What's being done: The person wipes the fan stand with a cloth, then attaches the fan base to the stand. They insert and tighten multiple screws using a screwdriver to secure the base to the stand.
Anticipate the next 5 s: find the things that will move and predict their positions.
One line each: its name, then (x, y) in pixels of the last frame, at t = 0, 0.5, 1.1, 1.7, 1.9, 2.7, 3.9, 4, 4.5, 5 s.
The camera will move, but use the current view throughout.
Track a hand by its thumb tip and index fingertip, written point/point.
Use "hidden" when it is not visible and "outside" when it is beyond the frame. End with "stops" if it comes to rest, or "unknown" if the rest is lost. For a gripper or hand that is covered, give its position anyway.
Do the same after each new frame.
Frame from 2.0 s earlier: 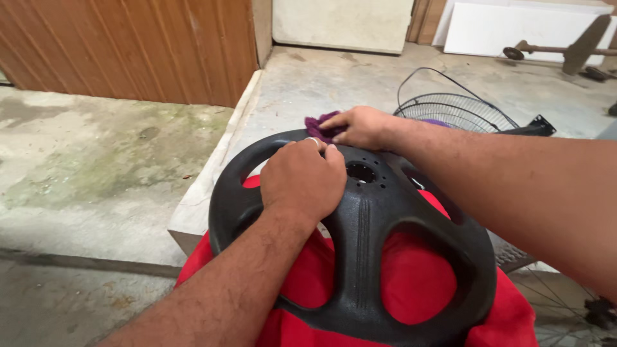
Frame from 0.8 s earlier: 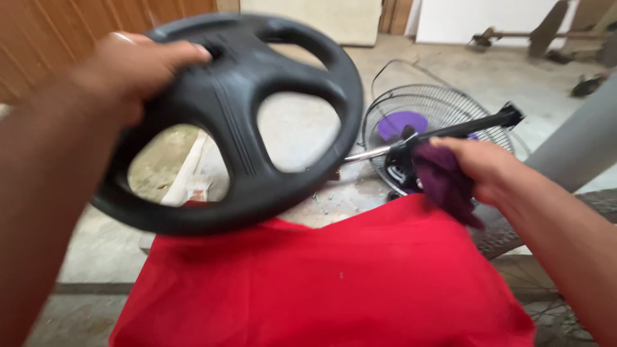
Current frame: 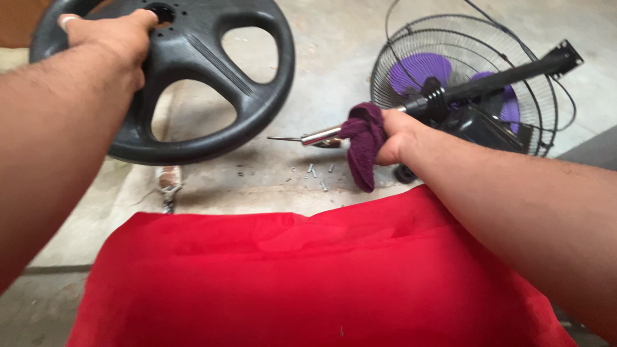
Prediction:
round black fan base: (169, 43) (245, 57) (271, 60) (278, 56) (273, 69) stops
purple cloth: (364, 140) (371, 157) (364, 159) (361, 155) (363, 158) (417, 155) (423, 155) (423, 155) (421, 153) (418, 155)
screwdriver with black and amber handle: (313, 142) (313, 142) (313, 142) (313, 142) (313, 142) (315, 150) (366, 159) stops
left hand: (155, 13)/(105, 28) (244, 35)/(214, 48) (260, 52)/(240, 67) (266, 51)/(254, 66) (240, 82)/(231, 87) (276, 155)/(273, 158) (293, 164)/(281, 147) (291, 172)/(290, 156) (312, 192)/(307, 177) (321, 194)/(318, 182)
right hand: (362, 111)/(356, 114) (368, 118)/(357, 128) (355, 120)/(344, 135) (355, 119)/(343, 129) (355, 123)/(343, 131) (420, 116)/(406, 124) (425, 115)/(419, 122) (426, 114)/(419, 121) (426, 113)/(419, 120) (420, 112)/(415, 121)

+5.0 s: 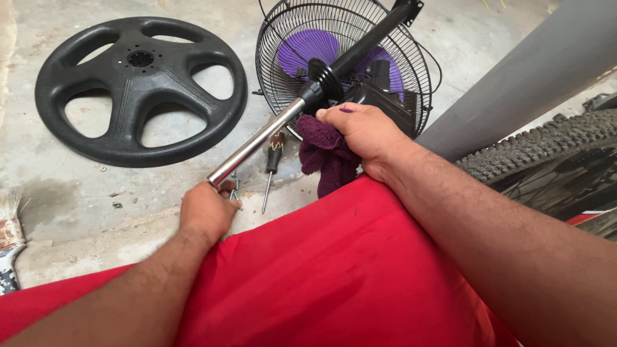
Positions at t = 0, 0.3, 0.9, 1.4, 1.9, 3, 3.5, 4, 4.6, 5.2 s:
purple cloth: (325, 151) (325, 153) (322, 151) (321, 155) (322, 148) (322, 151) (333, 127) (377, 83) (235, 114) (232, 175)
black and chrome fan stand pole: (322, 83) (322, 83) (322, 83) (322, 83) (322, 83) (322, 83) (336, 83) (393, 13) outside (196, 25)
bunch of small silver screws: (233, 193) (251, 206) (259, 203) stops
left hand: (238, 205)/(232, 191) (258, 213)/(255, 196) (233, 190)/(229, 172) (268, 222)/(266, 193) (113, 172)/(97, 158) (233, 210)/(230, 218) (272, 157)/(241, 135) (336, 156)/(324, 170) (298, 245)/(270, 244) (350, 320)/(324, 271)
right hand: (319, 110)/(317, 119) (320, 111)/(318, 120) (315, 110)/(314, 117) (312, 114)/(311, 120) (316, 106)/(312, 113) (320, 108)/(315, 113) (364, 92)/(345, 92) (395, 56)/(383, 58) (243, 16)/(238, 47) (192, 122)/(196, 143)

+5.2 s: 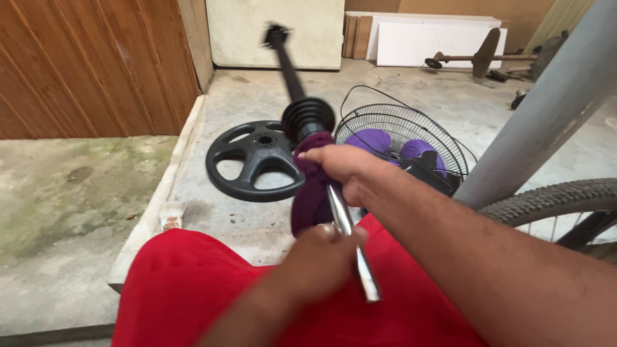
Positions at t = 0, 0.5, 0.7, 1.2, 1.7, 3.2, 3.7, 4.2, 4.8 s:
purple cloth: (311, 183) (295, 201) (296, 189) (314, 253) (306, 274) (393, 147) (328, 130) (365, 126) (350, 140)
black and chrome fan stand pole: (308, 120) (258, 132) (262, 138) (224, 119) (232, 97) (318, 234) (291, 221) (280, 250) (273, 245)
left hand: (361, 243)/(352, 231) (287, 136)/(294, 153) (281, 137)/(295, 154) (239, 114)/(250, 130) (243, 95)/(253, 116) (302, 280)/(284, 254) (281, 253)/(256, 232) (270, 290)/(249, 261) (271, 290)/(255, 272)
right hand: (300, 155)/(298, 167) (271, 182)/(274, 189) (283, 197)/(284, 201) (302, 271)/(303, 273) (285, 284)/(294, 299) (384, 124)/(373, 140) (322, 160)/(326, 137) (380, 123)/(373, 114) (363, 148)/(353, 131)

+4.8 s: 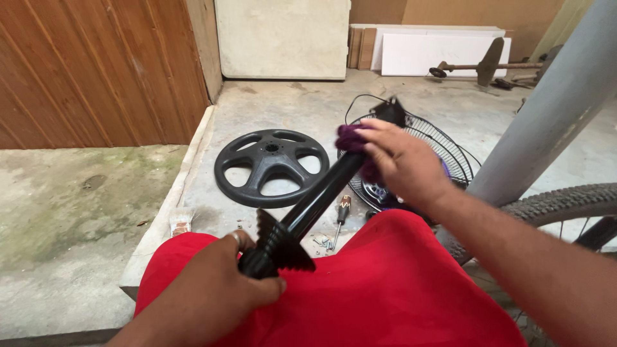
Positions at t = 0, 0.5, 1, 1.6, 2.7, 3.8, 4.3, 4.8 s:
round black fan base: (272, 160) (272, 160) (272, 160) (272, 160) (267, 147) (262, 200) (264, 199) (254, 217)
purple cloth: (354, 143) (415, 115) (404, 166) hidden (388, 152) stops
black and chrome fan stand pole: (280, 245) (261, 252) (253, 239) (272, 136) (335, 134) (347, 134) (343, 135) (298, 123)
left hand: (278, 289)/(262, 271) (254, 296)/(246, 279) (228, 270)/(221, 251) (246, 157)/(245, 134) (265, 197)/(269, 190) (273, 262)/(279, 257) (278, 264)/(285, 254) (258, 126)/(261, 130)
right hand: (366, 150)/(356, 133) (436, 94)/(417, 103) (401, 133)/(400, 146) (349, 166)/(358, 154) (365, 161)/(347, 181) (377, 163)/(357, 182) (374, 163)/(354, 182) (292, 120)/(292, 125)

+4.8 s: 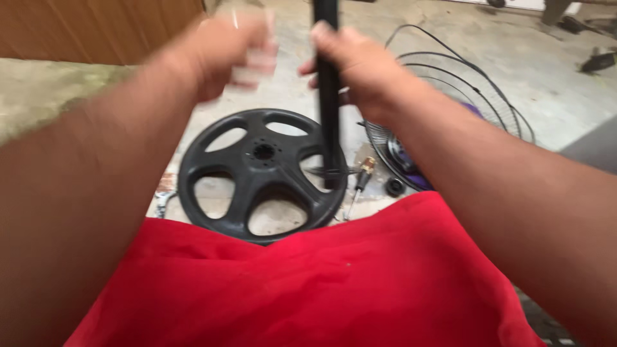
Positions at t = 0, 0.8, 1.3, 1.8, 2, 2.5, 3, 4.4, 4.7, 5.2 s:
black and chrome fan stand pole: (327, 48) (240, 51) (238, 53) (240, 56) (239, 58) (238, 60) (239, 61) hidden (243, 73) (241, 67)
left hand: (266, 46)/(269, 53) outside/(232, 16) (247, 13)/(234, 1) (249, 23)/(243, 20) stops
right hand: (319, 43)/(316, 50) (226, 72)/(230, 51) (241, 94)/(235, 68) (243, 99)/(244, 71) (241, 100)/(240, 71) (241, 99)/(237, 68) (293, 182)/(312, 159) (301, 142)/(286, 120) (337, 145)/(340, 131) (344, 207)/(346, 203)

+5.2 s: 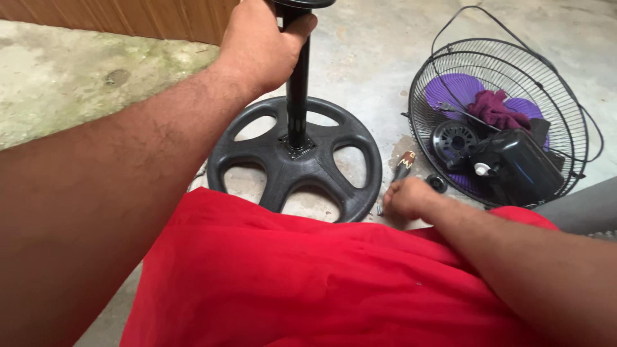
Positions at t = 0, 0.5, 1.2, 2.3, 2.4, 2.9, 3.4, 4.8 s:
black and chrome fan stand pole: (300, 56) (301, 61) (302, 63) (304, 58) (303, 59) (307, 60) (301, 44) (301, 42)
bunch of small silver screws: (380, 209) (381, 210) (382, 211) (295, 151) (295, 152) (295, 153) (292, 149) hidden
left hand: (311, 21)/(299, 16) (315, 26)/(302, 20) (316, 22)/(306, 19) (317, 24)/(303, 19) (317, 25)/(303, 20) (320, 26)/(301, 18) (294, 88)/(275, 60) (312, 50)/(291, 19)
right hand: (385, 209)/(388, 205) (390, 179)/(412, 198) (382, 216)/(389, 210) (299, 151)/(299, 148) (300, 151)/(301, 150) (299, 151)/(300, 153) (301, 152)/(293, 144) (291, 155)/(307, 152)

